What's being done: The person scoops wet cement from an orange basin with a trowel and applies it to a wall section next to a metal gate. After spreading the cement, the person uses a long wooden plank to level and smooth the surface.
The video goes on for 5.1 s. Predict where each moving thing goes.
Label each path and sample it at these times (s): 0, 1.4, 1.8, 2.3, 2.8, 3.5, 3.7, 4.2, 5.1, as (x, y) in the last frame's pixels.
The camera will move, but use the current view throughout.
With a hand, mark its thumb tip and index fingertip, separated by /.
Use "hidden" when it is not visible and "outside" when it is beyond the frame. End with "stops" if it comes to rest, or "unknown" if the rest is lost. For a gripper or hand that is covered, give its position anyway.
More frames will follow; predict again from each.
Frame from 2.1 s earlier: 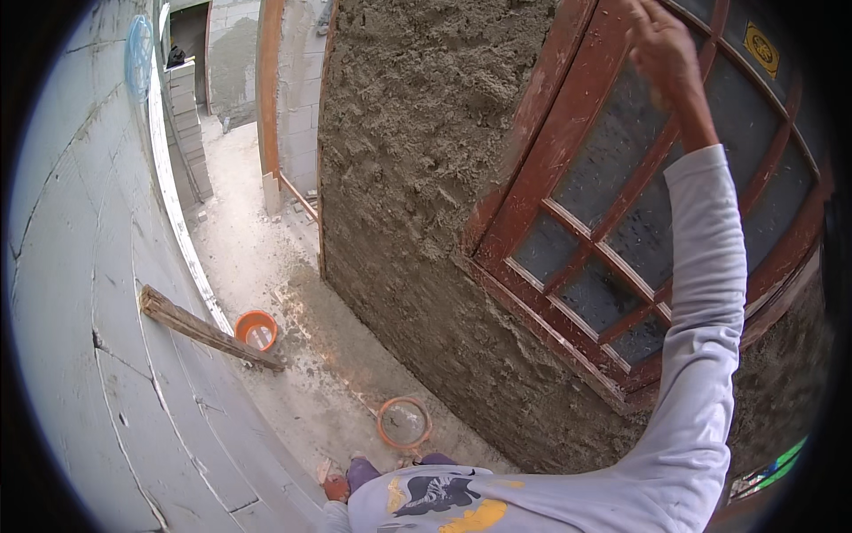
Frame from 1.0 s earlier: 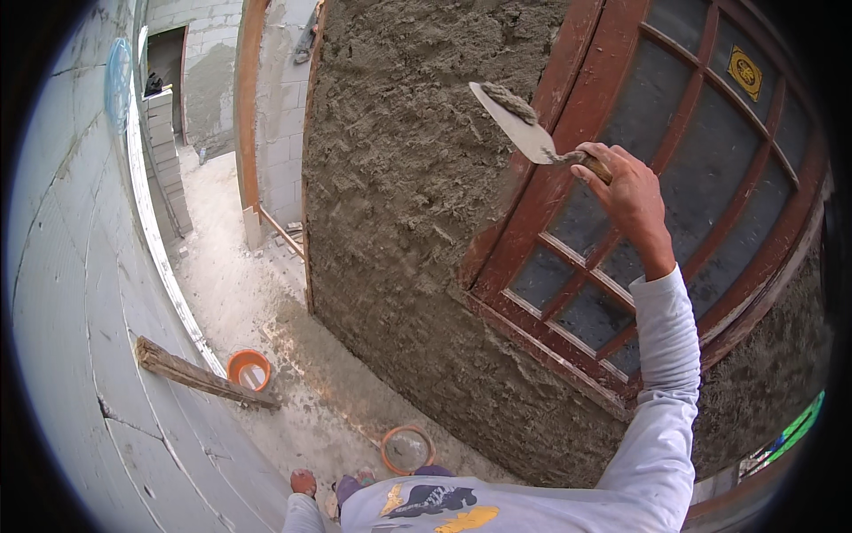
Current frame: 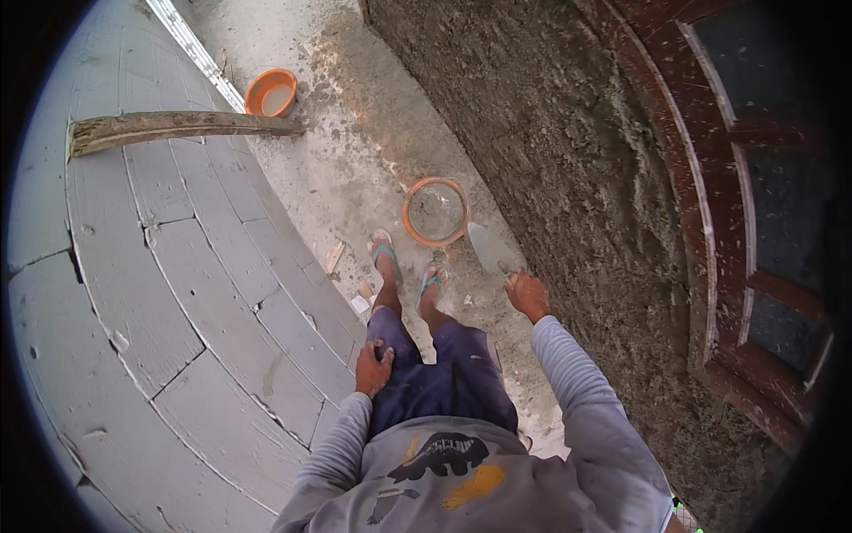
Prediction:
steel trowel with wooden handle: (497, 255) hidden hidden hidden hidden (580, 39) (503, 241) (465, 235) outside
left hand: (389, 351)/(378, 344) (318, 260)/(323, 262) (312, 231)/(315, 233) (320, 224)/(321, 226) (308, 214)/(309, 217) (341, 301)/(343, 305) (369, 270)/(364, 269) (420, 193)/(412, 193) (326, 301)/(324, 303)

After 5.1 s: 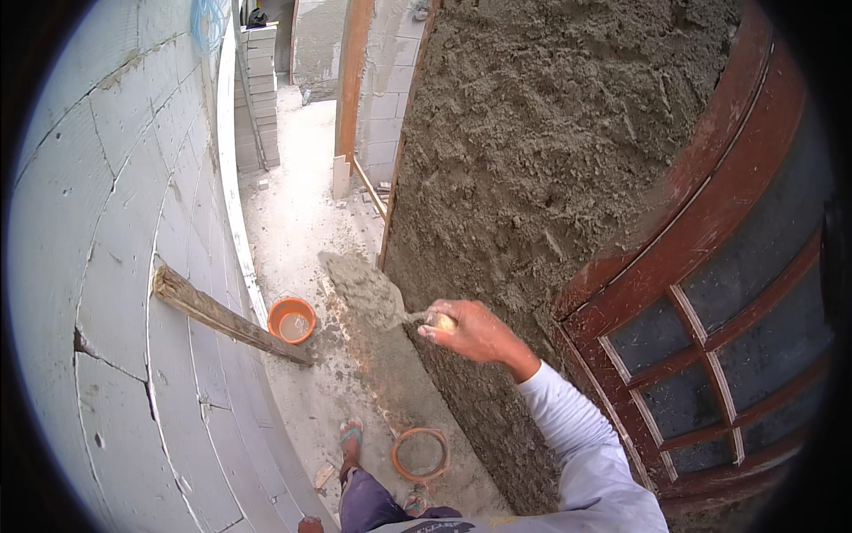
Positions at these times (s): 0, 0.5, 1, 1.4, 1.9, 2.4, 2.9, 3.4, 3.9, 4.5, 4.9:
steel trowel with wooden handle: (378, 301) outside (488, 119) (572, 80) (340, 50) (459, 266) (433, 465) (428, 452) (391, 157) (497, 19) (503, 46)
left hand: (324, 513)/(319, 514) (288, 400)/(293, 403) (302, 406)/(308, 410) (298, 411)/(300, 415) (307, 421)/(309, 421) (308, 483)/(314, 485) outside (350, 532)/(343, 530) (315, 438)/(318, 441) (296, 415)/(293, 416) (304, 387)/(306, 389)
right hand: (421, 336)/(428, 324) (633, 20)/(636, 38) (512, 133)/(523, 134) (604, 102)/(616, 97) (383, 48)/(388, 62) (483, 305)/(494, 292) (435, 472)/(439, 471) (444, 462)/(451, 453) (435, 180)/(442, 185) (528, 27)/(541, 32) (524, 60)/(540, 59)

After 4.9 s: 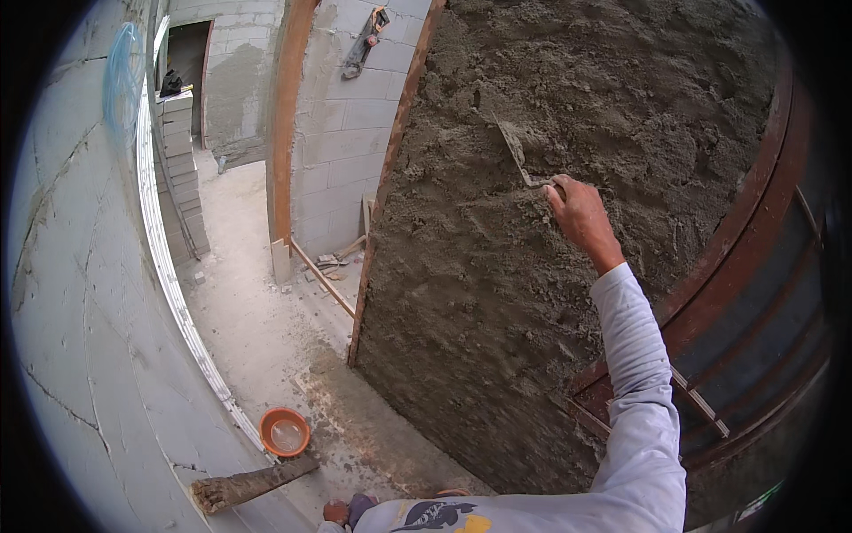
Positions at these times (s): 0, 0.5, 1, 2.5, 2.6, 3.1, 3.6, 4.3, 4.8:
steel trowel with wooden handle: (520, 165) (585, 148) (772, 194) (480, 461) (499, 436) (717, 190) (561, 458) outside (483, 525)
orange cement bucket: (451, 494) (451, 494) (451, 494) (451, 494) (451, 494) (451, 494) (451, 494) (451, 511) (477, 523)
left hand: (339, 497)/(340, 496) (331, 498)/(329, 499) outside outside outside (418, 530)/(417, 531) (393, 530)/(387, 527) (433, 504)/(423, 497) outside/(460, 528)
right hand: (549, 189)/(556, 180) (635, 184)/(645, 159) (776, 223)/(770, 199) (508, 475)/(508, 464) (533, 449)/(532, 435) (735, 222)/(723, 232) (584, 478)/(586, 467) outside outside/(505, 530)

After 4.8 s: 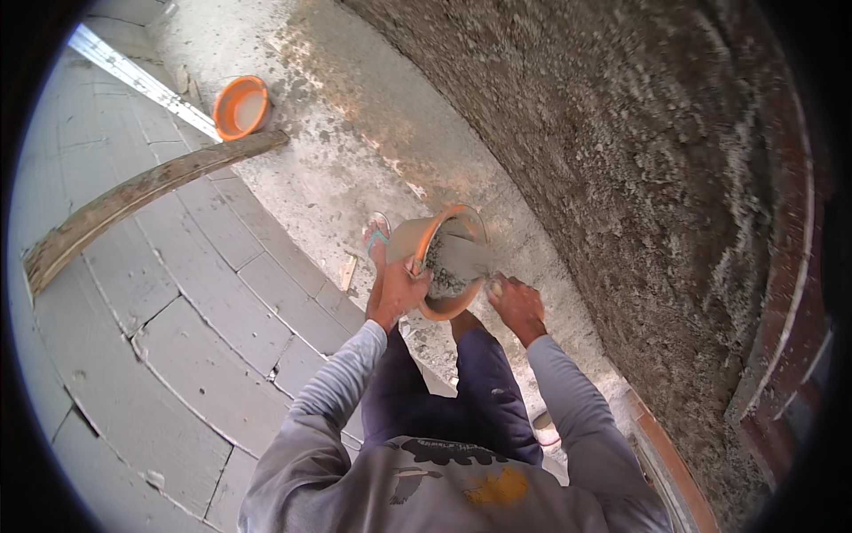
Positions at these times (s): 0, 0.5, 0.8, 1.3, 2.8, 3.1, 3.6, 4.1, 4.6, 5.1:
steel trowel with wooden handle: (470, 261) (390, 269) (269, 244) hidden hidden hidden (227, 162) hidden hidden outside
orange cement bucket: (443, 263) (329, 309) (228, 282) (168, 247) (186, 224) (167, 245) (125, 195) (120, 104) (108, 83) (105, 24)
left hand: (428, 273)/(426, 259) (294, 296)/(296, 275) (232, 271)/(228, 252) (188, 254)/(184, 233) (200, 242)/(197, 223) (187, 254)/(181, 235) (152, 194)/(157, 179) (143, 128)/(144, 111) (125, 106)/(122, 92) (113, 40)/(123, 33)
right hand: (488, 294)/(500, 283) (459, 309)/(473, 270) (370, 281)/(384, 226) unknown

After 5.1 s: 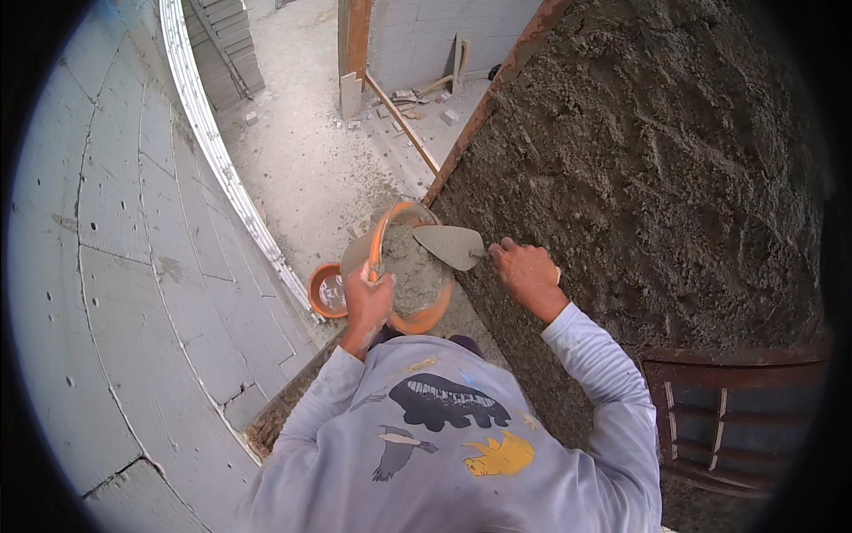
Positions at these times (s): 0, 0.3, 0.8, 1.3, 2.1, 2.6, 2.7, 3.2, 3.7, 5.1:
steel trowel with wooden handle: (459, 248) (445, 258) (641, 31) outside hidden hidden hidden (670, 35) (726, 18) (533, 413)
orange cement bucket: (403, 268) (425, 258) (378, 260) (345, 268) (344, 270) (348, 268) (351, 272) (365, 281) (367, 284) (461, 400)
left hand: (389, 275)/(382, 262) (397, 259)/(396, 249) (355, 269)/(348, 253) (325, 279)/(317, 265) (324, 279)/(315, 264) (325, 277)/(317, 261) (327, 287)/(323, 272) (344, 287)/(339, 273) (345, 291)/(340, 277) (435, 415)/(431, 403)
right hand: (490, 280)/(491, 261) (486, 291)/(486, 271) (713, 103)/(689, 95) (674, 7)/(678, 7) unknown

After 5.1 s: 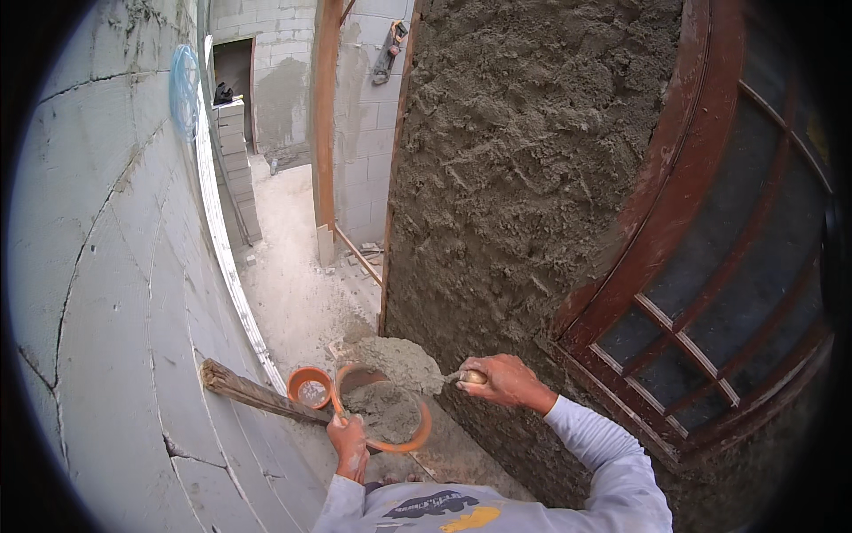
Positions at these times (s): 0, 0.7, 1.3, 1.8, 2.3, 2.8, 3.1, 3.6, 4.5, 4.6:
steel trowel with wooden handle: (418, 372) (663, 35) (557, 132) (632, 104) (742, 59) (545, 167) (532, 157) (639, 166) (643, 296) (556, 408)
orange cement bucket: (381, 406) (339, 452) (358, 446) (359, 430) (369, 460) (378, 478) (364, 460) (360, 436) (408, 482) (424, 479)
left hand: (357, 417)/(354, 407) (321, 460)/(313, 451) (340, 454)/(332, 443) (338, 435)/(333, 423) (353, 463)/(343, 451) (357, 485)/(348, 474) (344, 469)/(336, 459) (338, 440)/(335, 429) (387, 485)/(382, 476) (407, 481)/(404, 473)
right hand: (460, 389)/(464, 373) (690, 73)/(682, 84) (582, 159)/(592, 147) (672, 136)/(682, 120) (755, 94)/(747, 85) (570, 188)/(579, 183) (555, 178)/(566, 174) (666, 198)/(674, 184) (652, 345)/(654, 327) (585, 436)/(585, 420)

